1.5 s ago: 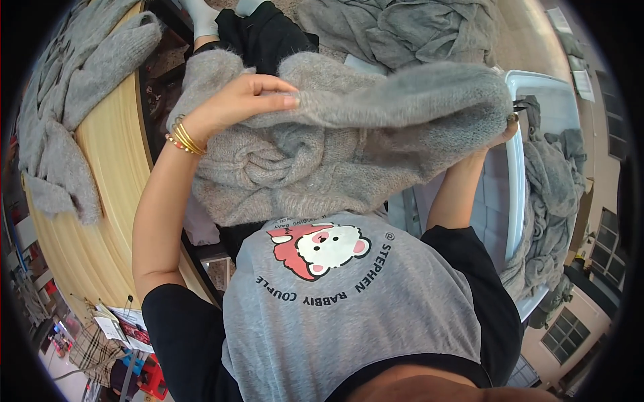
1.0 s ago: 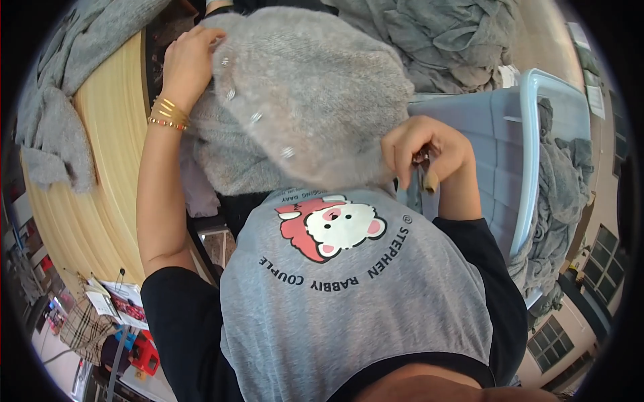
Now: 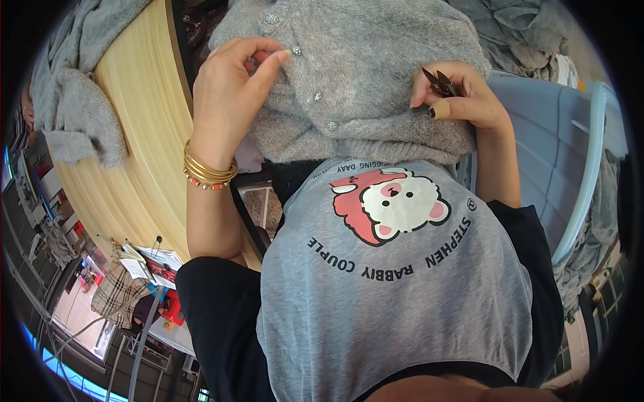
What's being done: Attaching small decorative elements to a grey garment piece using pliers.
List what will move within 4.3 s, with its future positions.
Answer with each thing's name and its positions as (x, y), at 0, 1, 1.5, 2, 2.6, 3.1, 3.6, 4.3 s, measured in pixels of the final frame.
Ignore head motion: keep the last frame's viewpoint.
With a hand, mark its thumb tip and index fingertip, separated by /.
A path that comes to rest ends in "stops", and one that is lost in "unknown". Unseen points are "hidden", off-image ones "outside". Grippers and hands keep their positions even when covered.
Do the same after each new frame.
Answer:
grey fuzzy cardigan with jewel buttons: (352, 80) (341, 93) (344, 103) (342, 102) (342, 104) (346, 97) (353, 101) (341, 111)
small dark thread snips: (442, 85) (387, 67) (354, 64) (314, 51) (306, 55) (336, 31) (358, 43) (367, 100)
left hand: (282, 55)/(275, 50) (282, 74)/(275, 73) (275, 80)/(270, 76) (259, 65)/(257, 57) (260, 70)/(258, 62) (257, 70)/(249, 74) (304, 100)/(302, 90) (286, 101)/(283, 95)
right hand: (434, 121)/(420, 104) (377, 90)/(359, 57) (348, 75)/(332, 50) (312, 63)/(307, 42) (305, 66)/(304, 49) (329, 42)/(323, 22) (349, 52)/(342, 31) (364, 114)/(342, 89)

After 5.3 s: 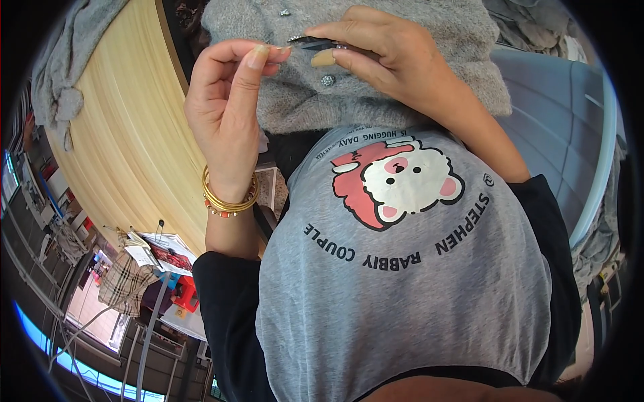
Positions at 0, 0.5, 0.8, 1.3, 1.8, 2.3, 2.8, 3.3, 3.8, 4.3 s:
grey fuzzy cardigan with jewel buttons: (342, 80) (345, 81) (355, 73) (350, 78) (356, 63) (357, 56) (357, 54) (355, 53) (354, 32) (362, 21)
small dark thread snips: (327, 44) (334, 38) (363, 35) (377, 61) (373, 99) (355, 87) (356, 89) (347, 86) (363, 93) (386, 74)
left hand: (258, 54)/(262, 45) (254, 59)/(258, 50) (319, 99)/(315, 90) (318, 103)/(316, 101) (313, 108)/(313, 103) (312, 108)/(315, 101) (307, 99)/(309, 92) (316, 106)/(317, 97) (281, 62)/(275, 66) outside
right hand: (332, 62)/(316, 34) (339, 51)/(324, 29) (358, 50)/(346, 19) (374, 76)/(357, 49) (374, 117)/(348, 90) (371, 100)/(343, 74) (374, 100)/(345, 75) (366, 95)/(341, 72) (374, 107)/(352, 80) (385, 88)/(370, 60)

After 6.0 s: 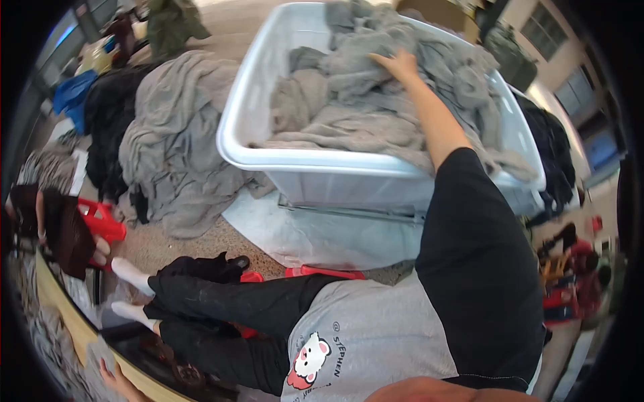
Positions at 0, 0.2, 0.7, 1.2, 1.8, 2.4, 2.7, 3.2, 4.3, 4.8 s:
grey fuzzy cardigan with jewel buttons: (93, 372) outside stops
grey fuzzy cardigan with jewel buttons: (372, 60) (381, 64) (376, 61) (362, 35) (217, 118) (191, 371) (208, 304) (248, 212) (208, 283) (218, 273)
small dark thread snips: hidden hidden hidden hidden hidden hidden hidden hidden (214, 235) (202, 275)
left hand: (112, 363)/(100, 356) (119, 368)/(106, 361) (149, 373)/(136, 366) (152, 381)/(141, 375) outside outside outside (220, 314)/(188, 292) outside (189, 398)/(182, 387)
right hand: (368, 57)/(396, 53) (387, 70)/(412, 69) (384, 76)/(391, 71) (374, 3)/(360, 1) (168, 39)/(153, 37) (112, 392)/(96, 379) (185, 366)/(174, 350) (220, 342)/(209, 339) (199, 249)/(183, 210) (196, 298)/(196, 286)

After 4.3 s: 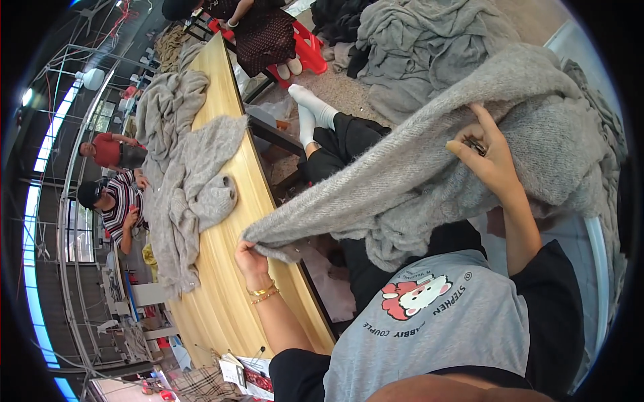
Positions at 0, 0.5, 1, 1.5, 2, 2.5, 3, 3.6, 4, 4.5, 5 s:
grey fuzzy cardigan with jewel buttons: (423, 171) (429, 171) (455, 162) (366, 187) (367, 206) (373, 222) (389, 206) (378, 223) (392, 222) (379, 222) (384, 213)
small dark thread snips: (474, 146) (428, 161) (382, 250) (441, 188) (434, 124) (359, 208) (484, 123) (394, 163) (414, 169) (442, 179) (436, 205)
left hand: (249, 243)/(249, 228) (283, 234)/(287, 221) (414, 172)/(421, 164) (230, 199)/(231, 188) (330, 246)/(333, 233) (428, 252)/(436, 241) (398, 264)/(396, 244) (360, 250)/(346, 242) (372, 264)/(353, 247) (332, 242)/(318, 224) (333, 223)/(317, 214)
right hand: (455, 143)/(462, 104) (407, 172)/(412, 164) (383, 256)/(391, 245) (417, 188)/(399, 164) (411, 136)/(409, 111) (356, 217)/(348, 201) (466, 122)/(465, 120) (386, 175)/(384, 169) (484, 179)/(484, 177) (434, 188)/(413, 176) (430, 223)/(403, 188)

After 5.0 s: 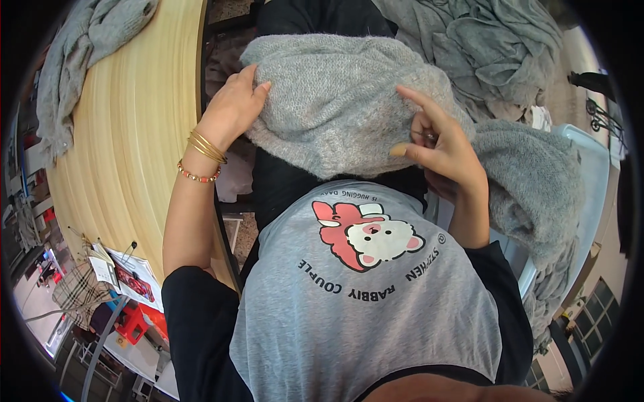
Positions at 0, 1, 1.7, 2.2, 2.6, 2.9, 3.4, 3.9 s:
grey fuzzy cardigan with jewel buttons: (342, 100) (316, 91) (549, 76) (557, 56) (365, 83) (344, 112) (339, 117) (337, 115)
small dark thread snips: (430, 137) (425, 99) hidden hidden (494, 46) (432, 48) (407, 50) (409, 43)
left hand: (268, 80)/(249, 62) (398, 68)/(407, 40) (448, 18)/outside unknown
right hand: (407, 150)/(401, 89) (392, 108)/(397, 93) unknown

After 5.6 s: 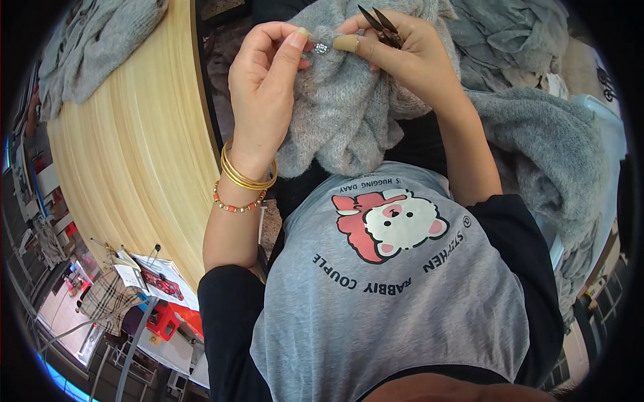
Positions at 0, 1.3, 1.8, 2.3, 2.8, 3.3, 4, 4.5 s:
grey fuzzy cardigan with jewel buttons: (342, 100) (345, 105) (350, 108) (352, 108) (345, 108) (339, 104) (354, 89) (352, 91)
small dark thread snips: (383, 28) (364, 38) (367, 45) (372, 50) (390, 38) (394, 17) (433, 0) (430, 2)
left hand: (297, 35)/(306, 32) (293, 32)/(302, 22) (320, 33)/(322, 30) (317, 30)/(324, 29) (307, 24)/(316, 26) (296, 29)/(312, 33) (332, 60)/(325, 45) (313, 45)/(310, 41)
right hand: (345, 42)/(341, 42) (349, 50)/(337, 40) (359, 67)/(343, 45) (355, 72)/(344, 50) (350, 60)/(340, 29) (357, 28)/(368, 35) (400, 3)/(408, 9) (396, 1)/(402, 12)

